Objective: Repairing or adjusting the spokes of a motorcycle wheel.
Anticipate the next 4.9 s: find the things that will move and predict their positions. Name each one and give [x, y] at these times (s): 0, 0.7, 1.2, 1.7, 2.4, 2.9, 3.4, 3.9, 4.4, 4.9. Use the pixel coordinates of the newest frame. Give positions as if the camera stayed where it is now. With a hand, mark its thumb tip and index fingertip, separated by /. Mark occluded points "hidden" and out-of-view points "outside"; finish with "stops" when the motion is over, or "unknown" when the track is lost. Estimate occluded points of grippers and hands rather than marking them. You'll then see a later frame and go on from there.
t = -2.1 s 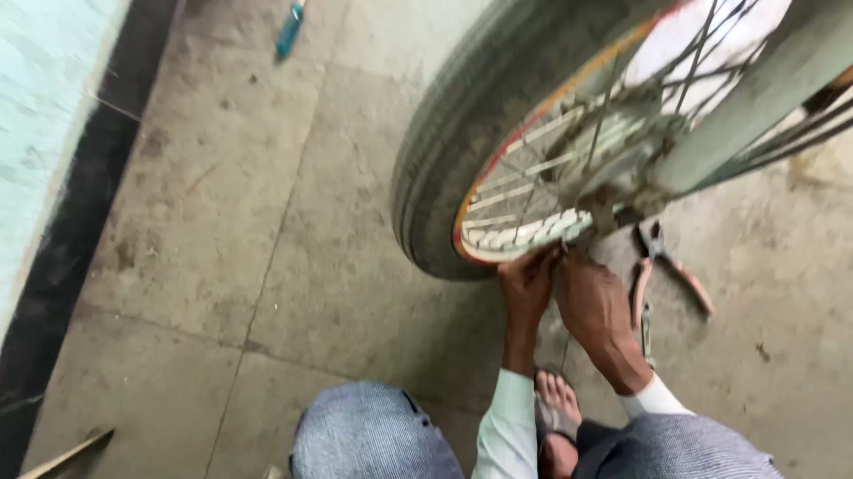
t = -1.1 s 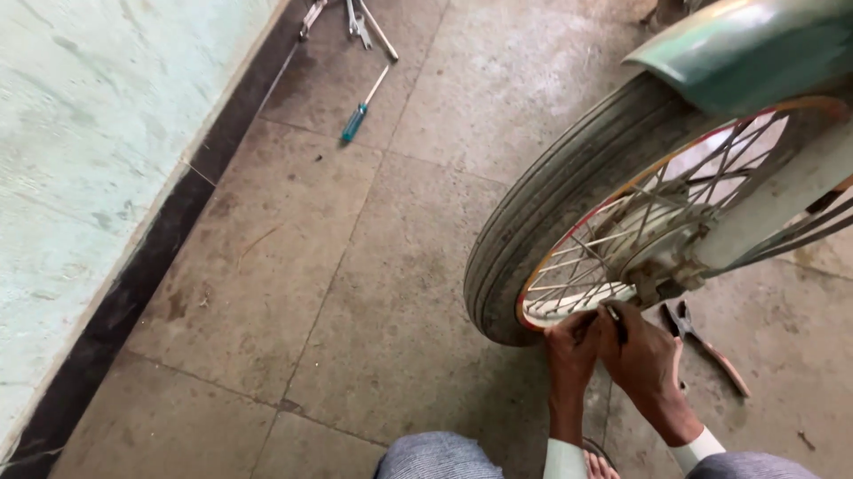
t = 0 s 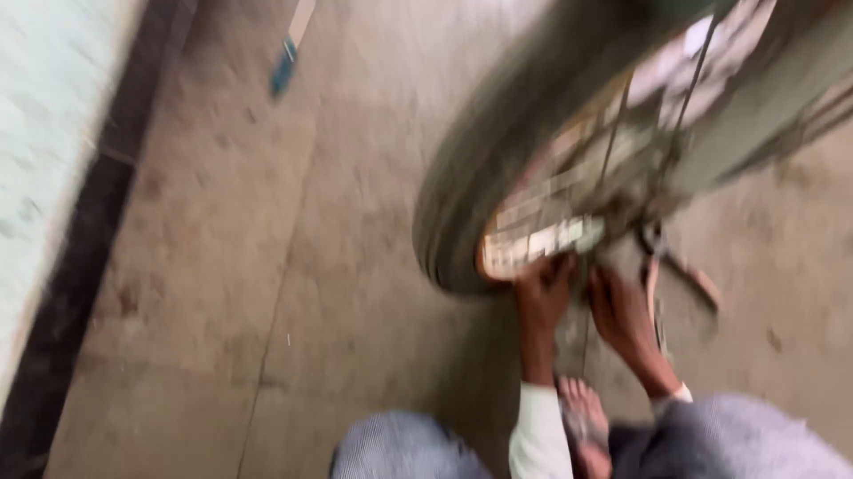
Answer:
small steel open-end spanner: [608, 272] [593, 254] [581, 260] [597, 270] [601, 264] [606, 284] [585, 285] hidden hidden hidden
left hand: [568, 261]/[566, 260] [565, 249]/[564, 235] [561, 254]/[561, 238] [577, 254]/[578, 244] [576, 256]/[577, 245] [576, 255]/[578, 242] [565, 258]/[570, 247] [571, 265]/[576, 250] [569, 274]/[571, 268] [586, 274]/[586, 268]
right hand: [595, 279]/[593, 277] [578, 261]/[590, 243] [576, 257]/[577, 246] [591, 283]/[603, 274] [586, 257]/[588, 253] [628, 299]/[616, 286] [587, 283]/[589, 268] [576, 273]/[580, 272] [599, 292]/[608, 281] [589, 251]/[595, 239]

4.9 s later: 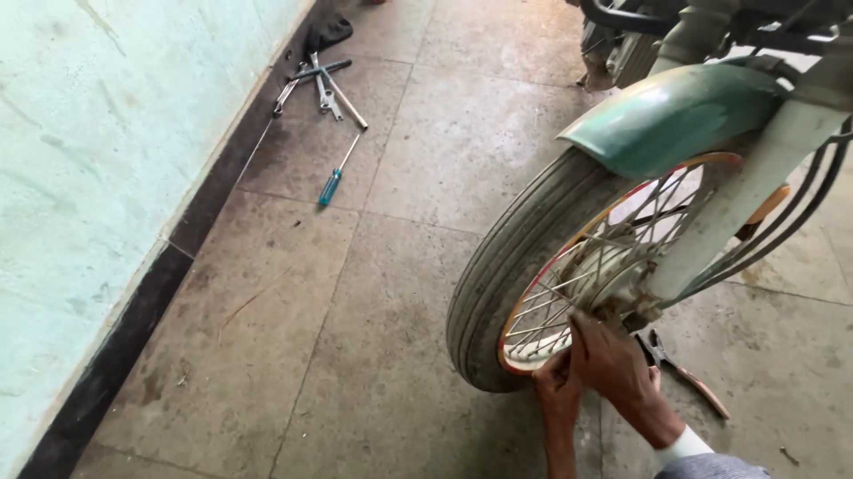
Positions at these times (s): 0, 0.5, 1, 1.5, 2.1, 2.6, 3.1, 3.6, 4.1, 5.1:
small steel open-end spanner: hidden [615, 356] [607, 385] [586, 383] hidden hidden hidden [591, 359] [566, 323] hidden
left hand: [579, 354]/[579, 349] [571, 354]/[570, 353] [550, 336]/[556, 344] [566, 340]/[574, 345] [567, 344]/[566, 333] [565, 342]/[568, 329] [562, 341]/[560, 329] [566, 338]/[567, 332] [564, 340]/[564, 330] [558, 352]/[561, 339]
right hand: [574, 326]/[578, 316] [629, 358]/[636, 353] [638, 404]/[639, 408] [604, 354]/[610, 350] [568, 355]/[575, 356] [568, 356]/[576, 355] [567, 351]/[573, 354] [598, 379]/[597, 355] [559, 326]/[568, 327] [571, 378]/[578, 373]

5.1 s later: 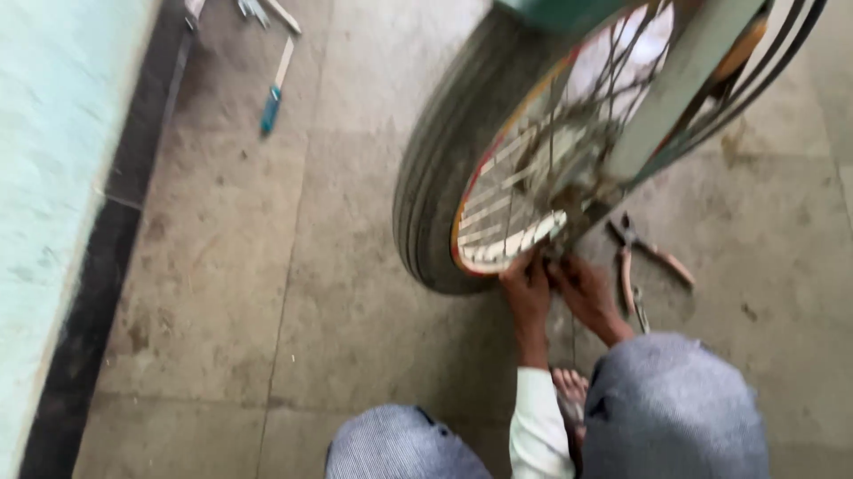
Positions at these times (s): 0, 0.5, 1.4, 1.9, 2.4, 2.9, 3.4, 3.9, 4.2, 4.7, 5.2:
small steel open-end spanner: hidden hidden hidden [549, 292] [562, 290] [574, 288] [566, 290] [563, 283] [561, 279] [559, 273] hidden
left hand: [533, 254]/[536, 241] [538, 257]/[541, 244] [521, 267]/[522, 259] [513, 277]/[516, 273] unknown
right hand: [551, 277]/[559, 272] [545, 268]/[548, 260] [537, 284]/[539, 274] [546, 299]/[545, 281] [524, 260]/[527, 247] [578, 299]/[583, 287] [562, 296]/[565, 274] [553, 280]/[557, 274] [563, 271]/[562, 258] [558, 276]/[559, 271] [549, 282]/[554, 281]

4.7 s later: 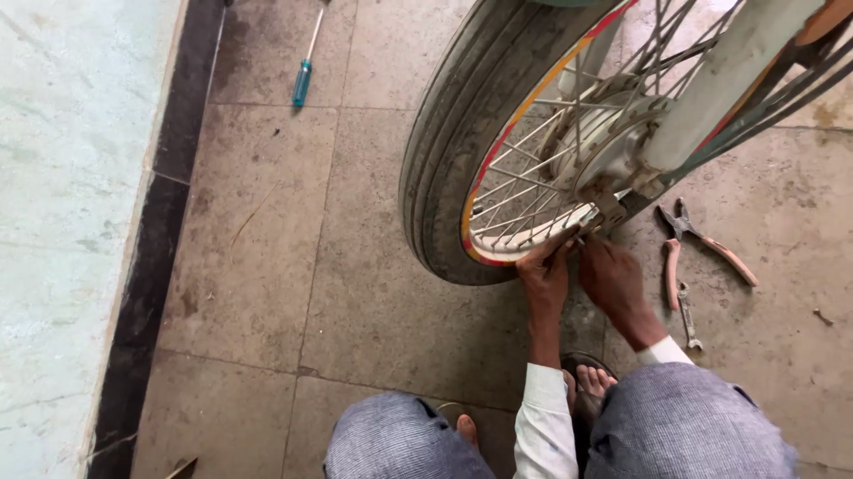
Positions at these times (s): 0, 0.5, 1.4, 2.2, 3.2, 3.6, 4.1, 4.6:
small steel open-end spanner: [582, 245] hidden hidden [617, 263] [586, 248] stops
right hand: [581, 249]/[583, 242] [571, 254]/[577, 253] [557, 214]/[566, 204] [625, 271]/[640, 255] [585, 245]/[589, 235] [586, 239]/[589, 228] [581, 239]/[584, 236] [586, 262]/[590, 241]

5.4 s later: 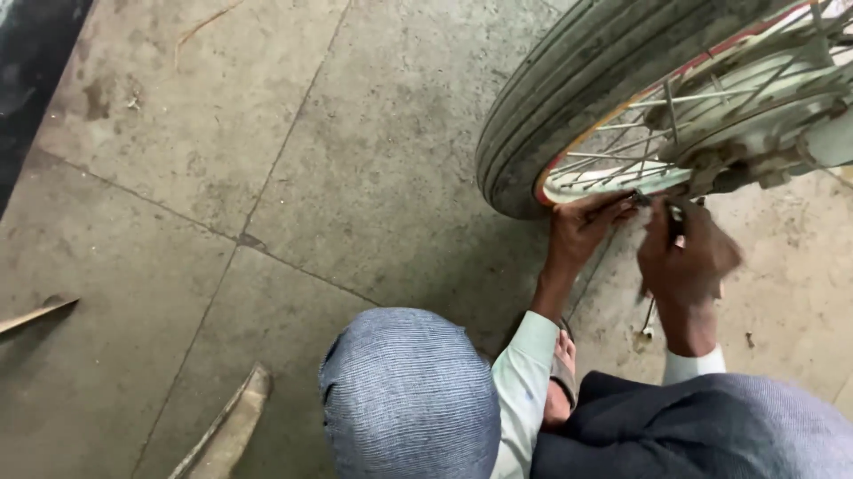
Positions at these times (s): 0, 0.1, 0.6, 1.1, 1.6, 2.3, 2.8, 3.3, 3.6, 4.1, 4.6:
small steel open-end spanner: [662, 213] [692, 209] [630, 221] [628, 199] hidden hidden hidden hidden hidden [695, 145] [690, 159]
left hand: [621, 201]/[625, 187] [618, 199]/[622, 187] [623, 192]/[627, 178] [621, 179]/[622, 163] [625, 175]/[625, 159] [641, 179]/[642, 155] [643, 171]/[641, 154] [642, 169]/[636, 149] [643, 171]/[647, 157] [644, 161]/[645, 159] [639, 165]/[645, 149]
right hand: [674, 203]/[679, 208] [705, 214]/[704, 218] [631, 227]/[639, 217] [620, 184]/[633, 173] [625, 172]/[640, 150] [637, 173]/[647, 162] [630, 167]/[635, 174] [638, 171]/[633, 165] [660, 173]/[645, 190] [669, 142]/[673, 149] [670, 142]/[674, 159]

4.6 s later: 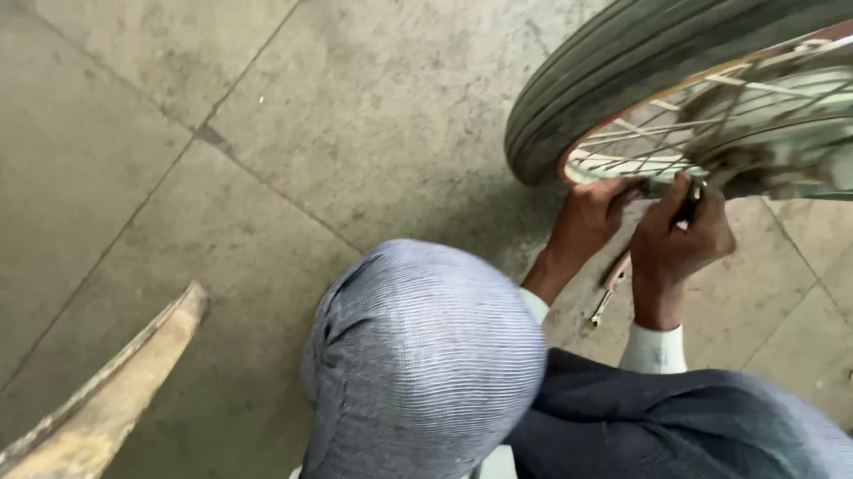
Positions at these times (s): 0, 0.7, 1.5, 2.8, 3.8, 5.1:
small steel open-end spanner: [693, 197] [624, 228] [628, 223] [671, 215] [614, 250] hidden
left hand: [633, 190]/[642, 177] [631, 210]/[654, 189] [639, 212]/[649, 200] [651, 215]/[644, 209] [615, 235]/[629, 223] [625, 230]/[634, 219]
right hand: [681, 176]/[676, 193] [615, 225]/[618, 222] [627, 226]/[623, 227] [669, 198]/[681, 194] [607, 256]/[610, 253] [610, 244]/[616, 239]

